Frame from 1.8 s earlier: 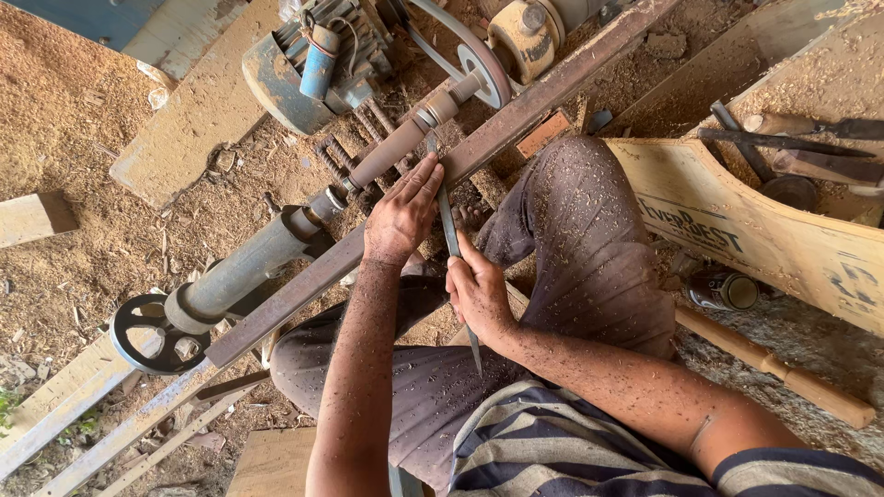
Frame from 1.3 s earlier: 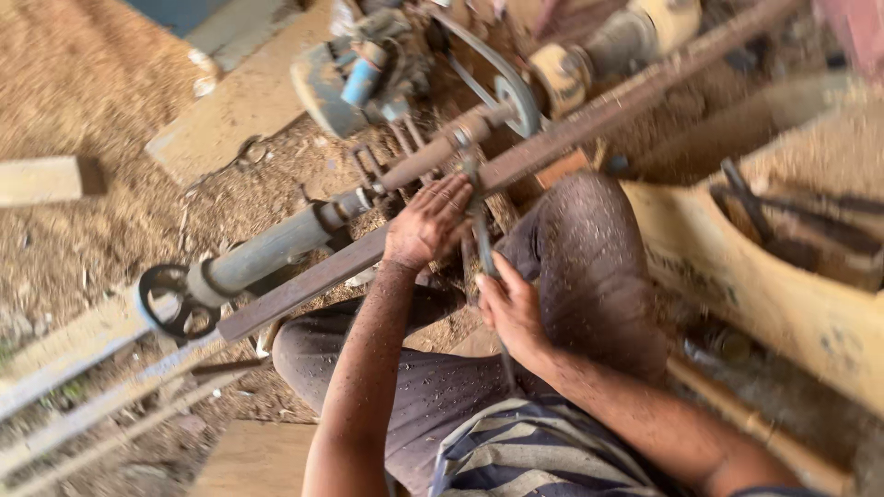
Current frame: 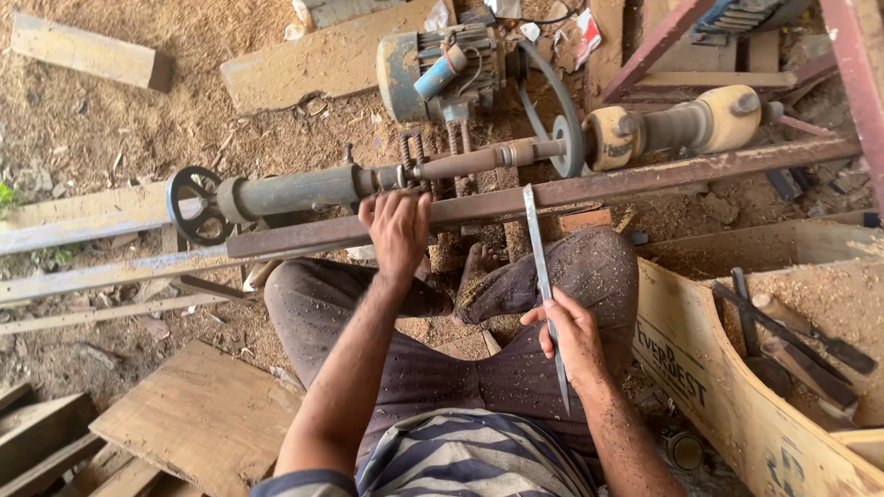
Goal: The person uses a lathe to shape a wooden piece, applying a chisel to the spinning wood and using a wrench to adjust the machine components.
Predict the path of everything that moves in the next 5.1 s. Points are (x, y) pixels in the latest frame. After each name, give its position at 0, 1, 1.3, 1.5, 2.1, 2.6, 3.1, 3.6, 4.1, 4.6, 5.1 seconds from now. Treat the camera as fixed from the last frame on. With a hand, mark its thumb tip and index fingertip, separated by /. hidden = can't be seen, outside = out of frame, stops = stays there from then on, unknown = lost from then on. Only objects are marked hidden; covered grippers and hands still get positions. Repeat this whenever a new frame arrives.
long flat metal chisel: (546, 290) (528, 280) (524, 273) (523, 270) (523, 267) (524, 269) (524, 265) (511, 270) (479, 276) (474, 271) (470, 271)
left hand: (425, 198)/(419, 205) (510, 250)/(501, 199) (513, 240)/(509, 194) (512, 241)/(507, 193) (511, 240)/(506, 191) (512, 242)/(507, 194) (511, 240)/(506, 192) (497, 241)/(491, 197) (468, 247)/(460, 199) stops
right hand: (549, 301)/(539, 283) (530, 293)/(533, 262) (527, 279)/(526, 253) (525, 277)/(524, 253) (524, 276)/(524, 252) (526, 280)/(524, 254) (526, 275)/(525, 251) (513, 283)/(512, 256) (478, 283)/(480, 258) (473, 280)/(475, 254) (470, 282)/(473, 256)

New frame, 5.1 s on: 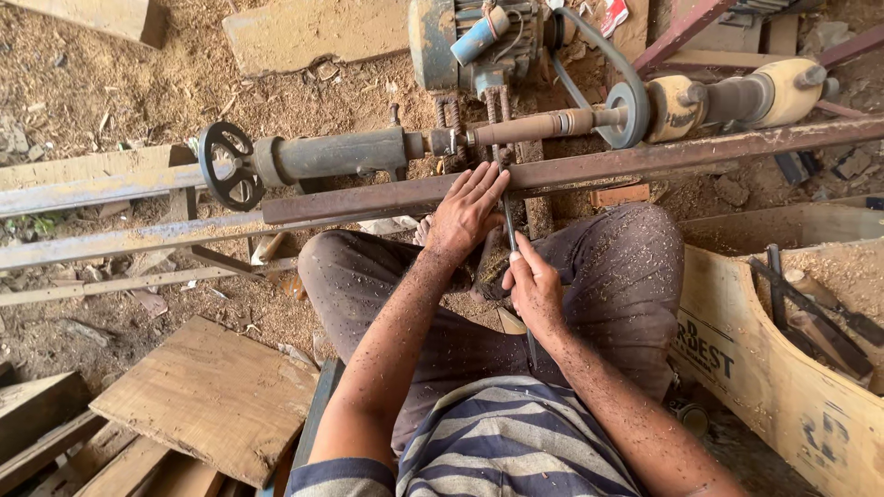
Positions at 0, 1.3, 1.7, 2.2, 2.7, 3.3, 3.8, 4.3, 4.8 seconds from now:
long flat metal chisel: (514, 248) (527, 247) (533, 245) (536, 245) (531, 247) (535, 248) (596, 284) (706, 343) (836, 332)
left hand: (504, 223)/(504, 170) (519, 223)/(518, 168) (521, 219)/(519, 168) (521, 216)/(522, 167) (519, 219)/(520, 167) (522, 218)/(524, 168) (459, 166)/(453, 149) (540, 162)/(518, 135) (528, 163)/(510, 132)
right hand: (515, 259)/(516, 233) (528, 258)/(530, 232) (536, 254)/(534, 230) (536, 254)/(535, 228) (534, 256)/(534, 229) (535, 255)/(536, 228) (599, 291)/(598, 260) (721, 329)/(724, 318) (828, 324)/(850, 332)

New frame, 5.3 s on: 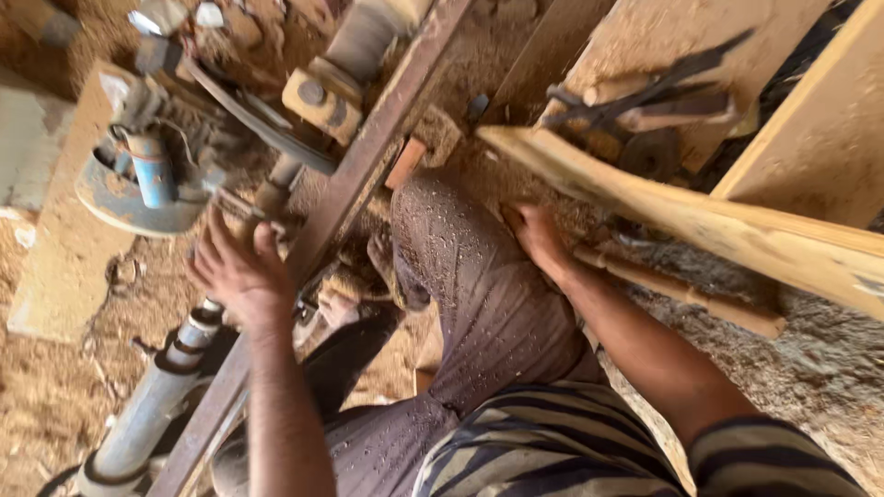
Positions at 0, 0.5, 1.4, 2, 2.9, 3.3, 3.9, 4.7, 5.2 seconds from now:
blue-backed sandpaper piece: hidden hidden hidden hidden (393, 310) (363, 372) (309, 337) (217, 261) (231, 251)
folded brown sandpaper piece: hidden hidden hidden hidden (362, 350) (363, 384) (285, 379) (122, 405) (124, 405)
left hand: (273, 225)/(220, 210) (291, 195)/(227, 181) (293, 163)/(236, 158) (293, 166)/(231, 151) (366, 373)/(349, 352) (345, 411)/(353, 397) (311, 388)/(309, 386) (154, 410)/(139, 408) (156, 409)/(139, 408)
right hand: (506, 218)/(498, 210) (471, 145)/(476, 138) (452, 78)/(461, 77) (460, 88)/(468, 90) (392, 302)/(377, 308) (371, 344)/(367, 343) (330, 337)/(337, 332) (244, 267)/(212, 269) (242, 259)/(217, 262)

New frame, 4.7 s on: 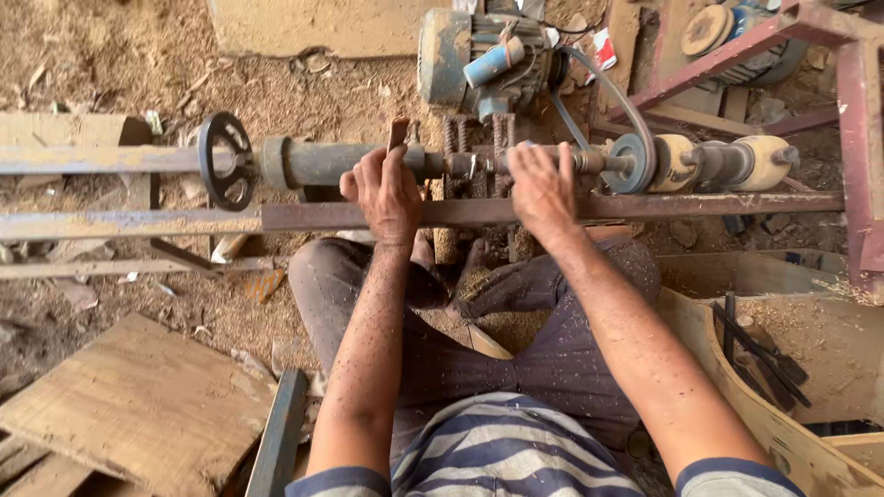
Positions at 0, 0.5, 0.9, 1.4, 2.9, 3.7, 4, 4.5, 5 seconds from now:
blue-backed sandpaper piece: (528, 152) (541, 158) (544, 156) hidden (532, 149) (545, 150) (542, 148) (516, 143) (530, 139)
folded brown sandpaper piece: (398, 134) (399, 135) (403, 138) (404, 128) (408, 121) stops
left hand: (399, 160)/(399, 148) (401, 161)/(401, 148) (400, 159)/(402, 147) (401, 156)/(403, 143) (403, 147)/(409, 138) (402, 147)/(406, 138) (403, 147)/(408, 138) (407, 142)/(412, 131) (408, 139)/(412, 130)
right hand: (531, 173)/(516, 151) (539, 169)/(520, 151) (536, 163)/(517, 153) (535, 170)/(514, 152) (527, 170)/(533, 143) (528, 182)/(540, 141) (526, 178)/(536, 141) (513, 178)/(515, 141) (520, 159)/(517, 130)

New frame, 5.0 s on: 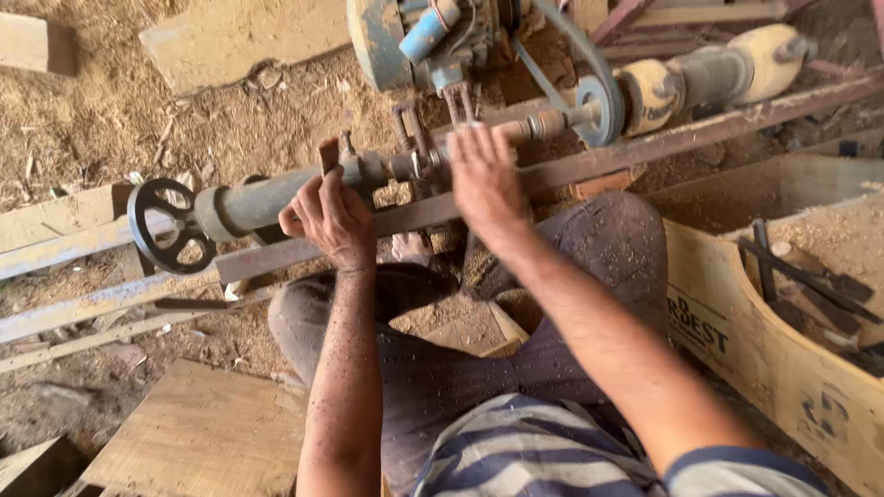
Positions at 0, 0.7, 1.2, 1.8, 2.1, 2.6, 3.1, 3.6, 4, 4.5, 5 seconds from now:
blue-backed sandpaper piece: (470, 131) hidden hidden (507, 127) (494, 130) (488, 136) (491, 215) (510, 171) (494, 206) (805, 266) (759, 262)
folded brown sandpaper piece: (329, 155) (330, 152) (329, 157) (324, 151) (325, 151) (330, 153) (344, 175) (369, 163) (369, 185) (483, 254) (484, 245)
left hand: (336, 177)/(337, 166) (336, 180)/(335, 167) (337, 181)/(337, 169) (333, 176)/(332, 167) (334, 175)/(334, 163) (337, 178)/(337, 166) (359, 196)/(359, 186) (371, 179)/(345, 159) (367, 200)/(355, 185) (473, 271)/(470, 245) (473, 240)/(480, 233)
right hand: (466, 156)/(453, 126) (475, 142)/(483, 149) (484, 142)/(493, 153) (486, 158)/(498, 125) (481, 158)/(493, 125) (478, 163)/(486, 132) (514, 219)/(509, 205) (521, 194)/(511, 175) (506, 220)/(497, 213) (812, 254)/(839, 247) (493, 238)/(486, 227)

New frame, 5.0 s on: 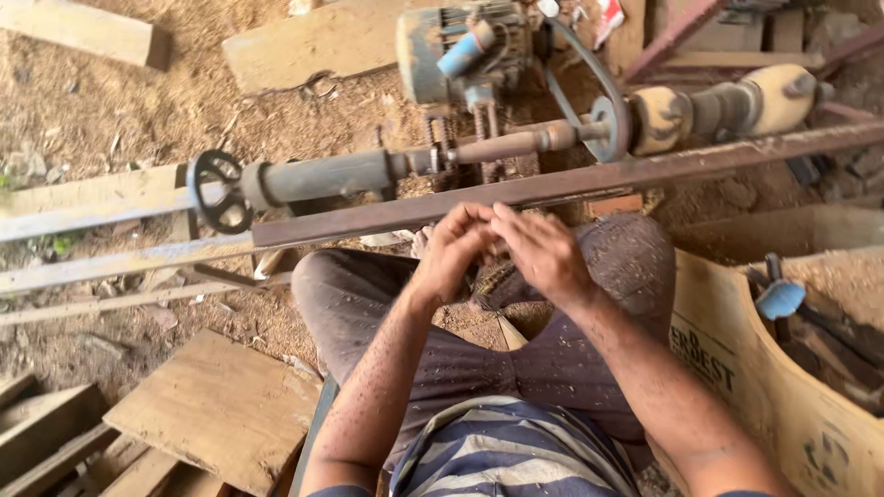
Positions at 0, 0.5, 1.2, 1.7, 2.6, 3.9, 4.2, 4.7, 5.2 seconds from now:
folded brown sandpaper piece: (493, 235) (495, 140) hidden hidden hidden hidden hidden hidden (667, 237)
left hand: (483, 229)/(491, 226) (390, 154)/(376, 141) (394, 152)/(378, 138) (394, 150)/(379, 138) (390, 148)/(379, 136) (389, 158)/(376, 139) (389, 161)/(374, 140) (393, 170)/(377, 143) (373, 152)/(348, 128)
right hand: (502, 229)/(496, 217) (460, 182)/(487, 134) (467, 174)/(501, 124) (458, 179)/(497, 127) (447, 184)/(489, 127) (447, 171)/(470, 134) (451, 163)/(481, 152) (469, 152)/(470, 147) (686, 229)/(671, 231)

